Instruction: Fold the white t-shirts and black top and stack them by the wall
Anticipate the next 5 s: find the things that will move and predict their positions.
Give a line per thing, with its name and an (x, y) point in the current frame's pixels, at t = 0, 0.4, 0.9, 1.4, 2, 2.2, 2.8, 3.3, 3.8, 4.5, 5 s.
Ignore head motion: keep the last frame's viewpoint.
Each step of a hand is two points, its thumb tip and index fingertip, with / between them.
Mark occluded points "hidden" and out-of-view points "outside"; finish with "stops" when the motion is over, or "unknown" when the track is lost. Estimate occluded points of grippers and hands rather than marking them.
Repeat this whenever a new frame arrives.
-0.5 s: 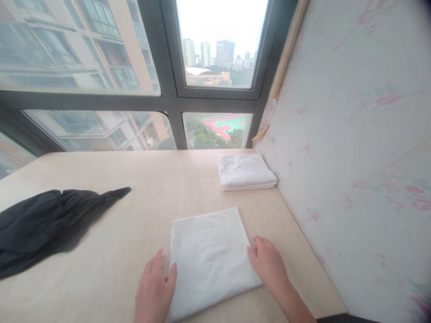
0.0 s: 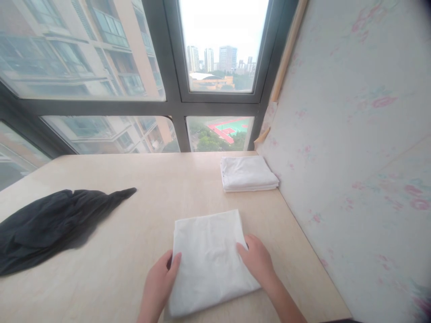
folded white t-shirt: (211, 259) (214, 257) (237, 223) (250, 157) (247, 170) stops
black sleeveless top: (55, 224) (55, 224) (55, 224) (55, 224) (55, 224) (55, 224) (55, 224) (55, 224) (55, 224) (55, 224) (74, 219)
left hand: (180, 253)/(180, 263) (183, 251)/(184, 247) (206, 213)/(204, 209) (229, 157)/(228, 157) (222, 188)/(222, 183) (220, 204)/(223, 203) (191, 248)/(194, 246) (153, 237)/(156, 236) (154, 229)/(156, 228) (106, 225)/(96, 217) (115, 231)/(113, 221)
right hand: (241, 242)/(242, 249) (246, 240)/(239, 234) (267, 205)/(261, 200) (272, 147)/(271, 146) (274, 182)/(274, 175) (272, 202)/(276, 190) (243, 232)/(240, 220) (245, 238)/(241, 225) (239, 206)/(237, 199) (240, 206)/(239, 197) (243, 206)/(240, 197)

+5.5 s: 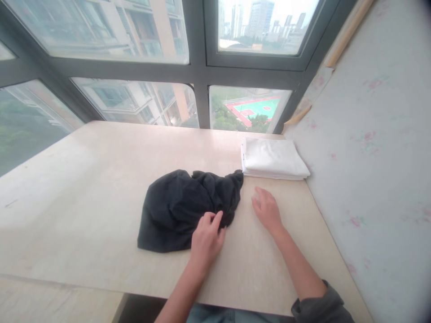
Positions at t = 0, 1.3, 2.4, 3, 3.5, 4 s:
black sleeveless top: (187, 206) (193, 235) (199, 229) (214, 233) (224, 235) (214, 234)
left hand: (222, 228)/(223, 213) (166, 245)/(166, 244) (235, 228)/(229, 201) (189, 214)/(189, 206) (217, 224)/(220, 209) (175, 197)/(186, 196)
right hand: (255, 198)/(254, 188) (267, 249)/(262, 234) (233, 208)/(225, 196) (262, 223)/(252, 215) (278, 211)/(266, 201) (292, 206)/(275, 198)

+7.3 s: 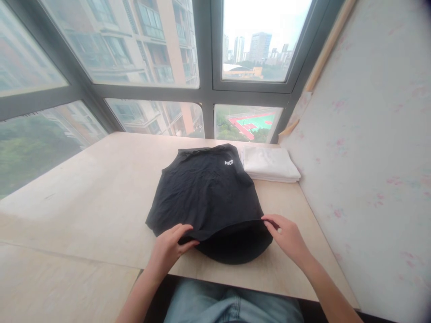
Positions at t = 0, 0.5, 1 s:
left hand: (194, 239)/(192, 231) (168, 244)/(176, 237) (128, 242)/(135, 243)
right hand: (268, 222)/(262, 221) (284, 222)/(273, 216) (291, 219)/(285, 209)

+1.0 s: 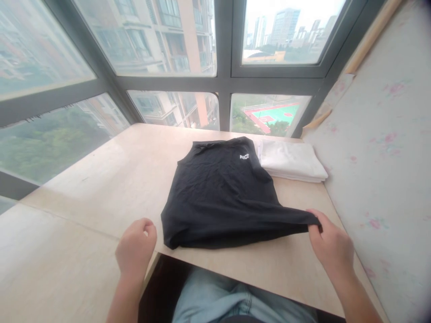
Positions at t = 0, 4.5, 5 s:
black sleeveless top: (222, 191) (205, 194) (203, 196)
right hand: (313, 222)/(306, 210) (277, 258)/(270, 257) (266, 233)/(259, 232)

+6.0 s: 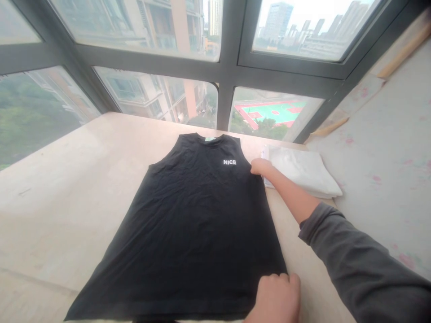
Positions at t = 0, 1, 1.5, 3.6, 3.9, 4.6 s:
black sleeveless top: (197, 220) (184, 222) (182, 219) (188, 211) (188, 209) (193, 206)
left hand: (294, 315)/(295, 291) (191, 284)/(194, 259) (198, 278)/(196, 255) unknown
right hand: (253, 173)/(253, 170) (222, 167)/(219, 167) (222, 201)/(217, 195) (230, 137)/(230, 138) (230, 140)/(230, 140) (228, 136)/(231, 139)

